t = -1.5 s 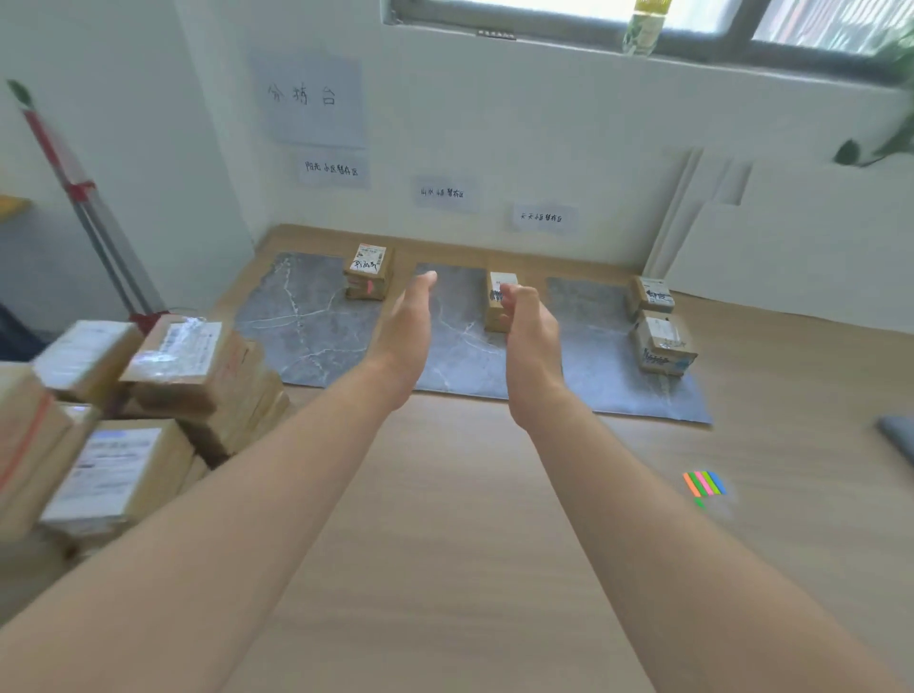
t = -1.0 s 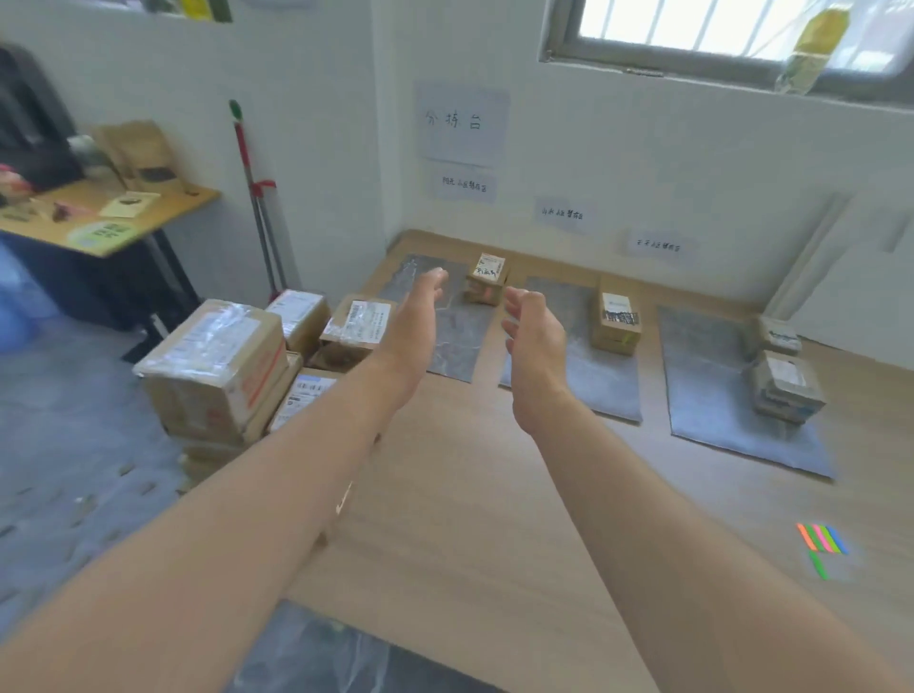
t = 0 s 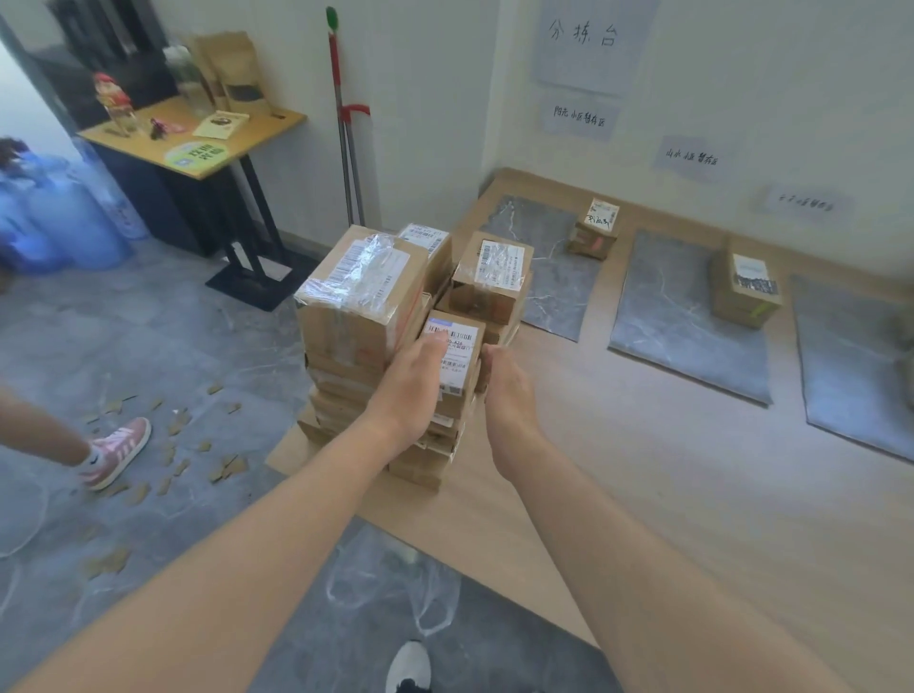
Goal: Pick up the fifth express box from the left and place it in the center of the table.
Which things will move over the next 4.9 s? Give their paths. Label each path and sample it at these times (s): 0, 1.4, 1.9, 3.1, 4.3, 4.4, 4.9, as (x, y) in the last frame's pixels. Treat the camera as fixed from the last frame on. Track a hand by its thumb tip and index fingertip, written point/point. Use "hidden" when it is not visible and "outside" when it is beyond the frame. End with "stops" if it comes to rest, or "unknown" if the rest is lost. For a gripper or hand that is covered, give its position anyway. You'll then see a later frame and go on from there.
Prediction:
small cardboard box with white barcode label and purple corner mark: (454, 359) (643, 344) (861, 384) (896, 418) (767, 501) stops
left hand: (446, 332)/(475, 346) (649, 299)/(671, 321) (905, 345)/outside (906, 362)/outside (770, 458)/(778, 478) (774, 453)/(765, 467) outside/(911, 448)
right hand: (491, 355)/(460, 353) (732, 364)/(683, 357) outside outside (844, 510)/(814, 503) (853, 509)/(820, 514) outside

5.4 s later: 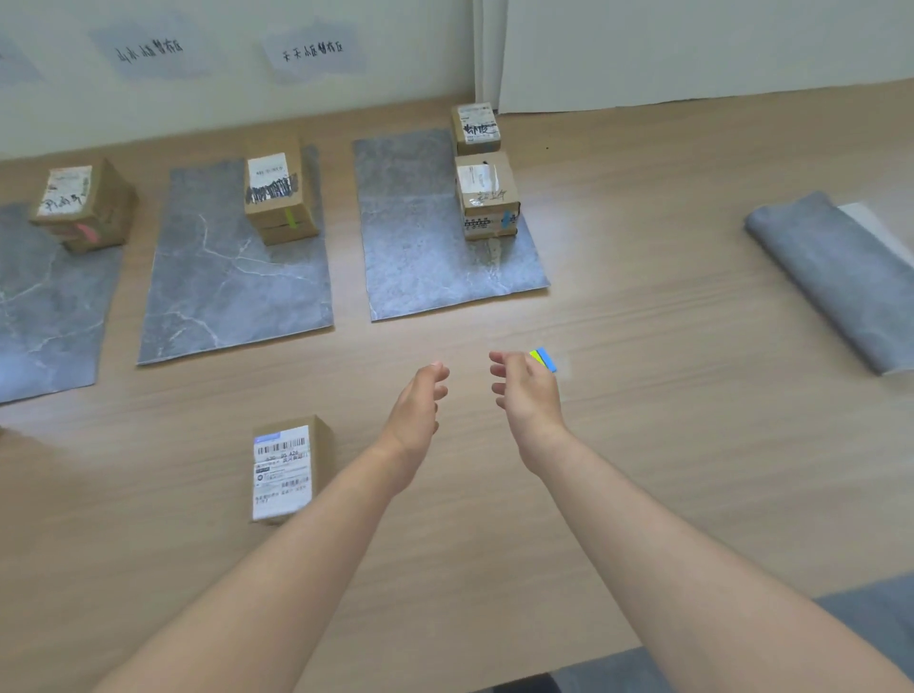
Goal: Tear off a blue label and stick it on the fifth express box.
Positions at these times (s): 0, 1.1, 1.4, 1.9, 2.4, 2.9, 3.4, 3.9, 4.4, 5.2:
blue sticky label strip: hidden (544, 358) (544, 360) (546, 362) (546, 355) (559, 329) (520, 339) (382, 438) (290, 535) (299, 529)
left hand: (435, 364)/(454, 372) (545, 403)/(534, 381) (543, 407)/(537, 379) (539, 406)/(536, 377) (552, 402)/(543, 373) (555, 401)/(545, 371) (503, 348)/(509, 361) (379, 443)/(377, 445) (283, 536)/(284, 542) (292, 522)/(294, 526)
right hand: (508, 362)/(489, 356) (551, 374)/(540, 356) (549, 368)/(539, 354) (545, 365)/(542, 356) (553, 356)/(546, 359) (576, 330)/(573, 319) (525, 354)/(536, 338) (392, 460)/(396, 444) (341, 528)/(313, 481) (311, 514)/(317, 509)

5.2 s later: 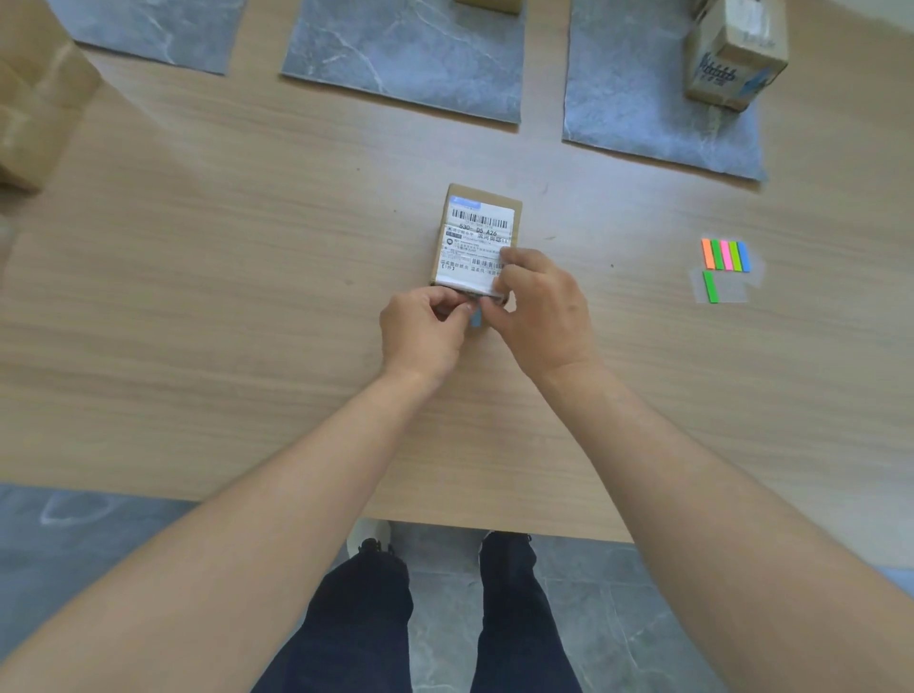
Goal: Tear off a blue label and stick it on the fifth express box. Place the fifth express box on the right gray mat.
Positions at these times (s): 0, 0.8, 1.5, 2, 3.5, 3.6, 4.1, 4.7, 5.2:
small cardboard box with white barcode label and purple corner mark: (477, 249) (485, 244) outside hidden outside outside outside stops
blue sticky label strip: (476, 316) (485, 296) outside hidden outside outside outside outside hidden
left hand: (471, 305)/(470, 311) (408, 234)/(468, 231) unknown
right hand: (496, 304)/(505, 301) (523, 270)/(502, 236) unknown

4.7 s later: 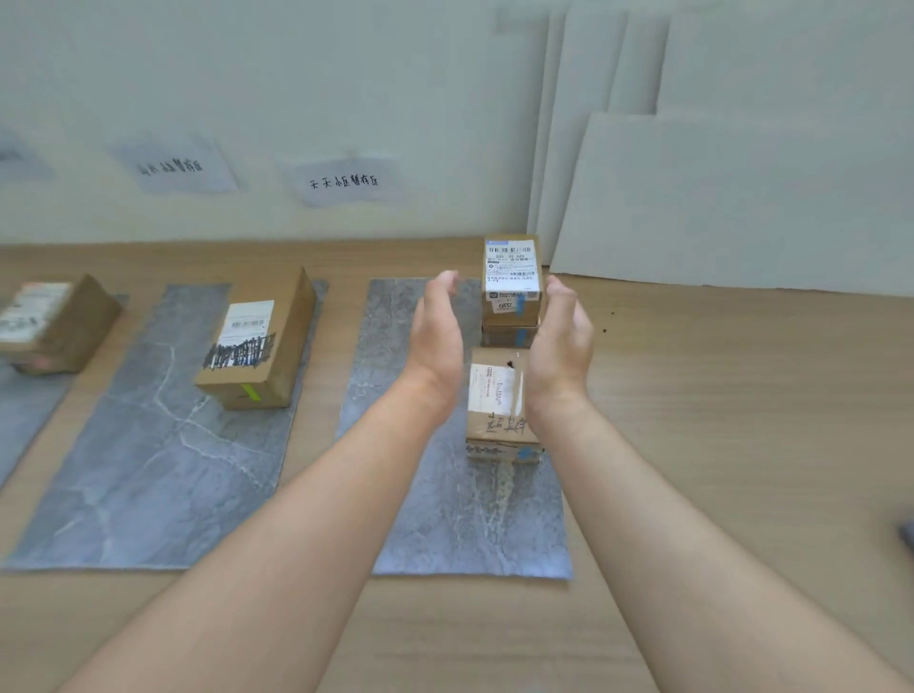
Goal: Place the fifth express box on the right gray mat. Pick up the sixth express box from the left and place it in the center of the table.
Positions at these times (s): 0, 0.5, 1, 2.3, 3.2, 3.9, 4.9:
left hand: (445, 274)/(462, 271) (187, 328)/(308, 275) unknown
right hand: (546, 284)/(523, 276) (522, 315)/(499, 268) unknown

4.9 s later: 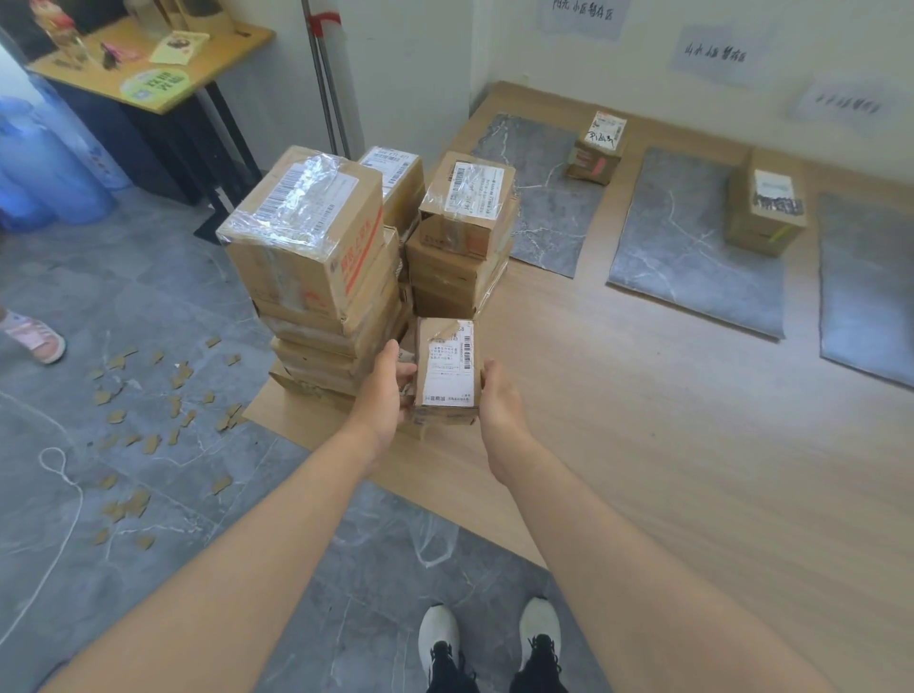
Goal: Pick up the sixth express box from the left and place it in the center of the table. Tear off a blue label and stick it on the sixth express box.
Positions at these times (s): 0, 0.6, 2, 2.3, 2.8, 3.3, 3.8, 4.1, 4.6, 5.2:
small worn cardboard box with torn white label: (447, 369) (585, 375) (760, 467) stops
left hand: (393, 346)/(427, 370) (546, 341)/(569, 372) (749, 436)/(749, 458) (778, 404)/(769, 425) outside outside outside outside outside outside
right hand: (495, 370)/(474, 386) (646, 391)/(632, 404) (851, 501)/(827, 497) (910, 490)/(867, 488) outside outside outside outside outside outside

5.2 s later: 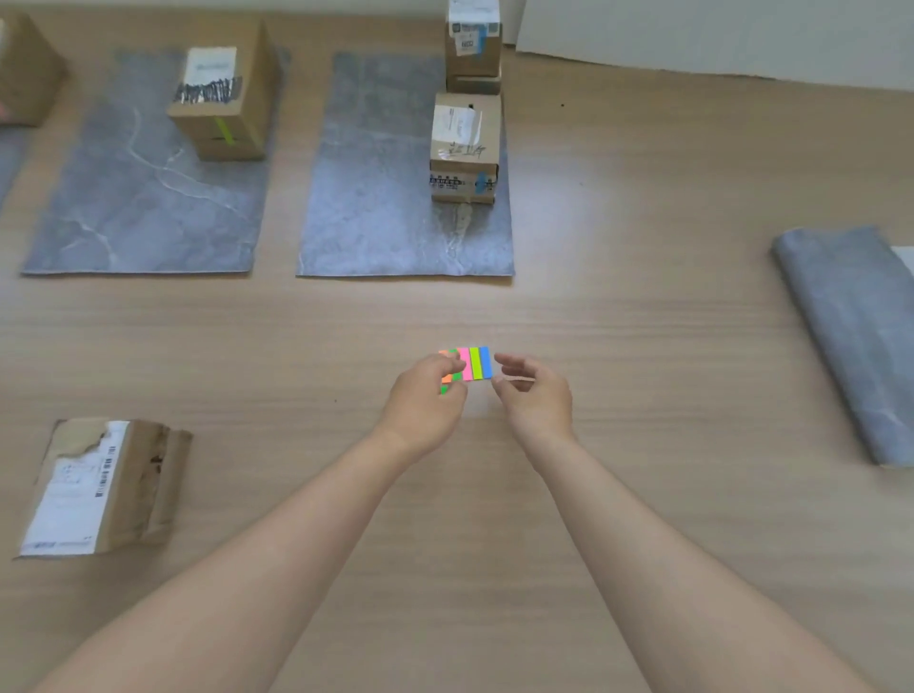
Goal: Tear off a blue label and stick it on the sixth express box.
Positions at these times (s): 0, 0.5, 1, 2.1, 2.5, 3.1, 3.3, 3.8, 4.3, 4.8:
blue sticky label strip: (486, 363) (486, 363) (484, 359) (485, 357) (496, 340) (447, 334) (404, 372) (157, 496) (39, 546) (44, 599)
left hand: (455, 385)/(462, 364) (450, 414)/(460, 379) (457, 410)/(468, 384) (470, 414)/(480, 373) (475, 418)/(482, 374) (433, 340)/(430, 352) (401, 378)/(396, 387) (145, 480)/(144, 496) (35, 527)/(24, 538) (39, 587)/(31, 599)
right hand: (500, 379)/(496, 359) (480, 383)/(482, 356) (481, 378)/(482, 355) (490, 360)/(492, 359) (517, 330)/(509, 336) (458, 364)/(457, 353) (421, 406)/(416, 393) (219, 486)/(225, 437) (143, 544)/(104, 496) (113, 577)/(78, 534)

